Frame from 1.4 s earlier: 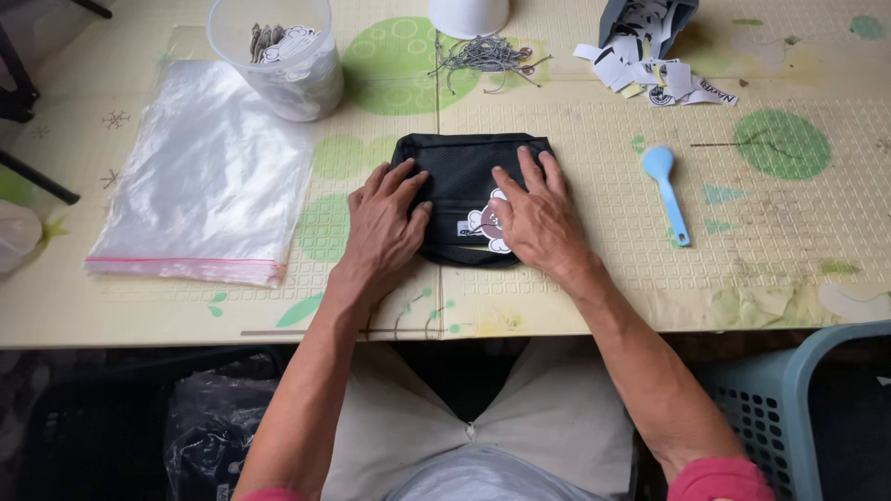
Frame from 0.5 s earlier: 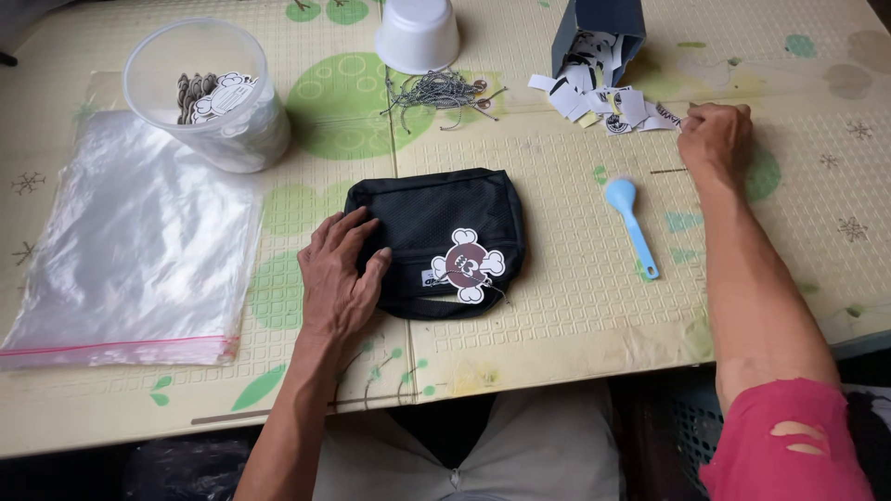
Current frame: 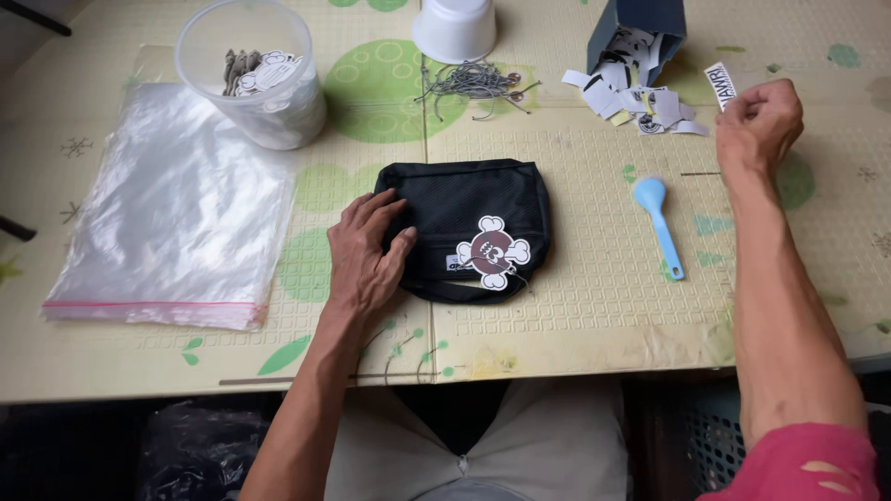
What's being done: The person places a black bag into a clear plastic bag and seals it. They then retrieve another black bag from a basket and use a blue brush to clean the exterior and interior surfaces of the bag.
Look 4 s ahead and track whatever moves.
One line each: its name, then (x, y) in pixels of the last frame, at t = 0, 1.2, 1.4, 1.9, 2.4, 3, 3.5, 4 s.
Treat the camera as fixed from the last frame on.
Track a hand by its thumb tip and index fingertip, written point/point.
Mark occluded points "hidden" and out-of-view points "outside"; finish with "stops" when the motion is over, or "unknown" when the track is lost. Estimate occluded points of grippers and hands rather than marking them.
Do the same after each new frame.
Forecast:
white NAWRI sticker: (721, 85) (439, 202) (442, 200) (426, 195) (426, 193) (424, 193) (431, 202) (435, 210)
left hand: (411, 231)/(406, 205) (424, 196)/(429, 185) (423, 196)/(429, 185) (411, 190)/(418, 176) (409, 186)/(414, 179) (408, 187)/(416, 178) (380, 167)/(375, 161) (390, 191)/(387, 169)
right hand: (739, 100)/(742, 99) (456, 212)/(455, 191) (461, 203)/(451, 185) (440, 206)/(432, 185) (436, 207)/(432, 182) (435, 211)/(430, 187) (448, 214)/(438, 195) (453, 225)/(445, 199)

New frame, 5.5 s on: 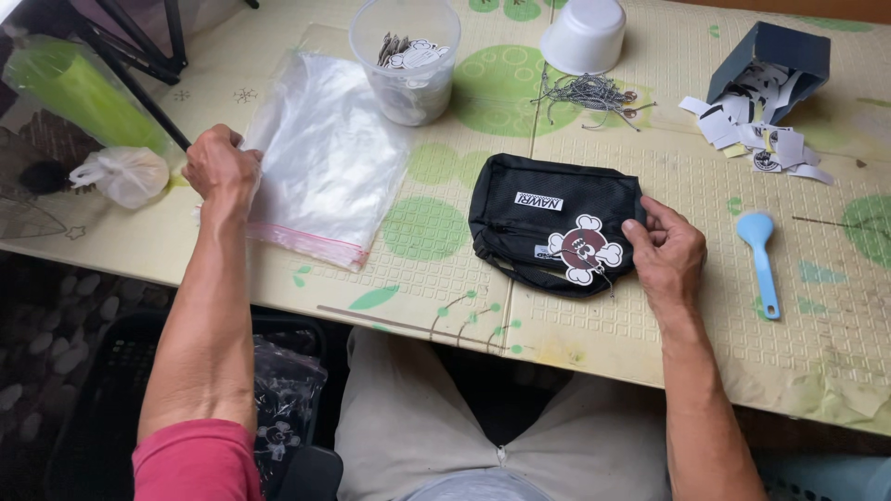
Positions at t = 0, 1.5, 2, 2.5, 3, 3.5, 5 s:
black zip pouch with skull tag: (557, 223) (616, 247) (631, 242) (632, 251) (611, 279) (575, 246) (623, 247)
white NAWRI sticker: (539, 202) (592, 225) (606, 219) (607, 229) (582, 260) (551, 219) (582, 221)
clear plastic bag with red zip strip: (317, 156) (430, 234) (440, 237) (428, 231) (421, 223) (394, 228) (413, 225)
left hand: (258, 155)/(240, 145) (413, 286)/(407, 262) (522, 279)/(492, 267) (490, 244)/(491, 254) (514, 236)/(506, 243) (484, 230)/(484, 222) (484, 270)/(525, 203)
right hand: (630, 226)/(645, 202) (695, 256)/(714, 227) (714, 255)/(738, 231) (695, 260)/(728, 225) (684, 264)/(694, 223) (644, 236)/(669, 205) (662, 277)/(691, 201)

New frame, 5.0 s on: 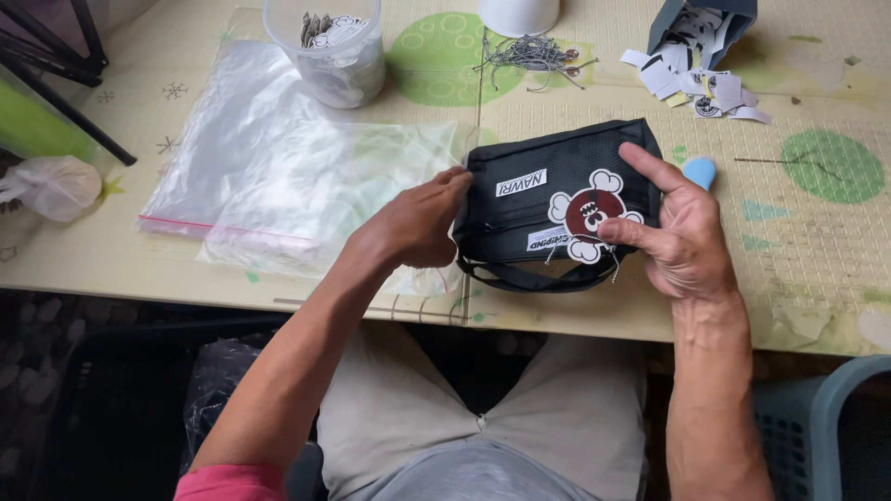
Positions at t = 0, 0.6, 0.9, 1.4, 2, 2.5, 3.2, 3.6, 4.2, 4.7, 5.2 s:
black zip pouch with skull tag: (557, 203) (520, 210) (508, 200) (470, 209) (437, 206) (436, 207) (465, 215) (488, 218) (443, 205) (424, 206) (424, 207)
white NAWRI sticker: (521, 182) (483, 197) (463, 181) (442, 181) (396, 181) (404, 182) (430, 187) (457, 190) (410, 181) (387, 181) (386, 186)
clear plastic bag with red zip strip: (338, 202) (333, 207) (327, 208) (321, 209) (326, 208) (362, 210) (438, 217) (454, 220) (442, 212) stops
left hand: (433, 244)/(468, 173) (416, 253)/(432, 181) (420, 253)/(430, 177) (419, 248)/(434, 171) (430, 244)/(443, 171) (468, 261)/(479, 182) (554, 293)/(567, 183) (488, 241)/(445, 160) (316, 243)/(288, 229) (338, 260)/(303, 227) (438, 197)/(449, 159)
right hand: (600, 229)/(623, 151) (561, 231)/(579, 152) (527, 217)/(564, 147) (484, 233)/(528, 170) (465, 236)/(500, 177) (525, 190)/(503, 192) (582, 177)/(540, 200) (565, 199)/(564, 193) (527, 199)/(525, 171) (548, 212)/(585, 168) (439, 199)/(454, 158)

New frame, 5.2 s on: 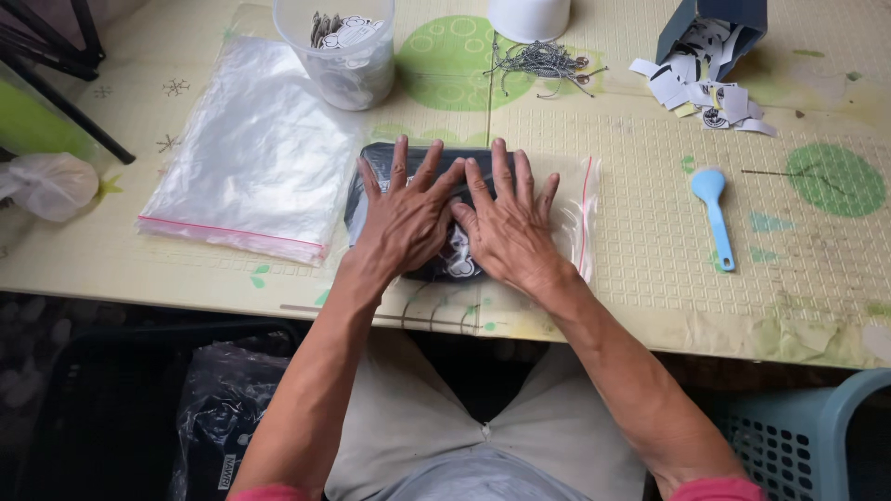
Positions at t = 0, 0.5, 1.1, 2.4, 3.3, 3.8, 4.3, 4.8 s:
left hand: (453, 204)/(464, 166) (463, 214)/(461, 174) (558, 165)/(559, 158) (584, 160)/(582, 145) (581, 162)/(573, 147) (587, 159)/(578, 144) (591, 149)/(585, 129) (594, 150)/(585, 131)
right hand: (455, 207)/(469, 165) (456, 215)/(474, 173) (572, 192)/(603, 177) (603, 146)/(616, 138) (596, 145)/(605, 138) (601, 152)/(614, 144) (594, 146)/(609, 145) (596, 154)/(610, 149)

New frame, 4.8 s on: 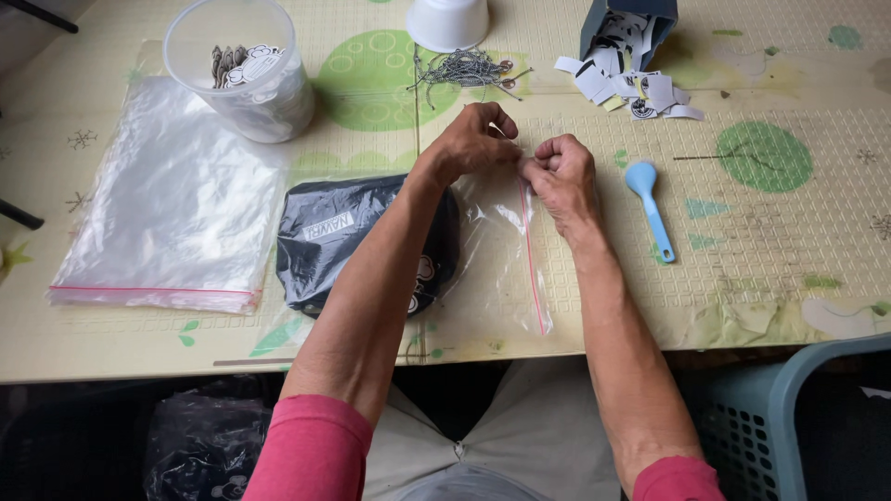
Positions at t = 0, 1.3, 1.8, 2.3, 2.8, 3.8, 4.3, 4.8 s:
right hand: (524, 162)/(537, 155) (529, 169)/(544, 164) (533, 176)/(545, 165) (525, 175)/(546, 170) (527, 183)/(546, 181) (527, 181)/(539, 173) (528, 197)/(544, 194) (531, 210)/(551, 205)

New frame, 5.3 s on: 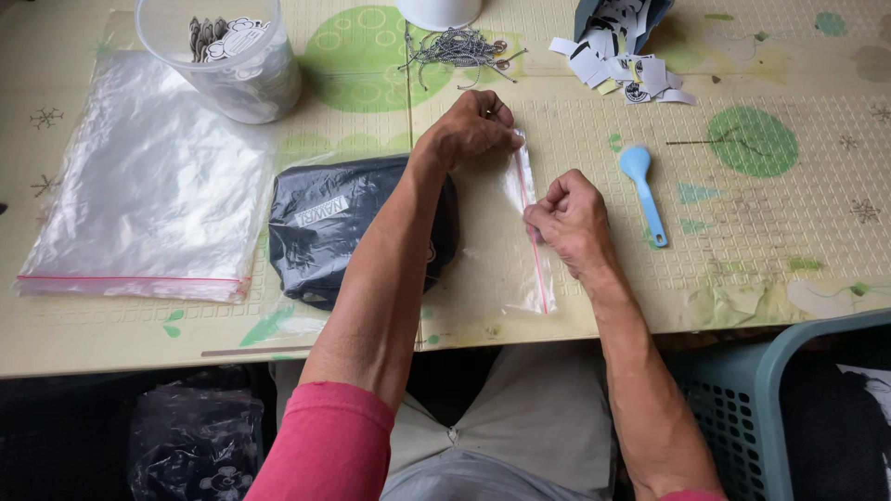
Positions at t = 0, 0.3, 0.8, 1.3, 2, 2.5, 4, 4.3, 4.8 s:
right hand: (529, 213)/(550, 205) (538, 201)/(559, 192) (538, 184)/(552, 173) (533, 190)/(551, 181) (527, 157)/(546, 152) (520, 160)/(540, 157) (536, 199)/(548, 204) (532, 215)/(549, 205) (544, 207)/(553, 209)

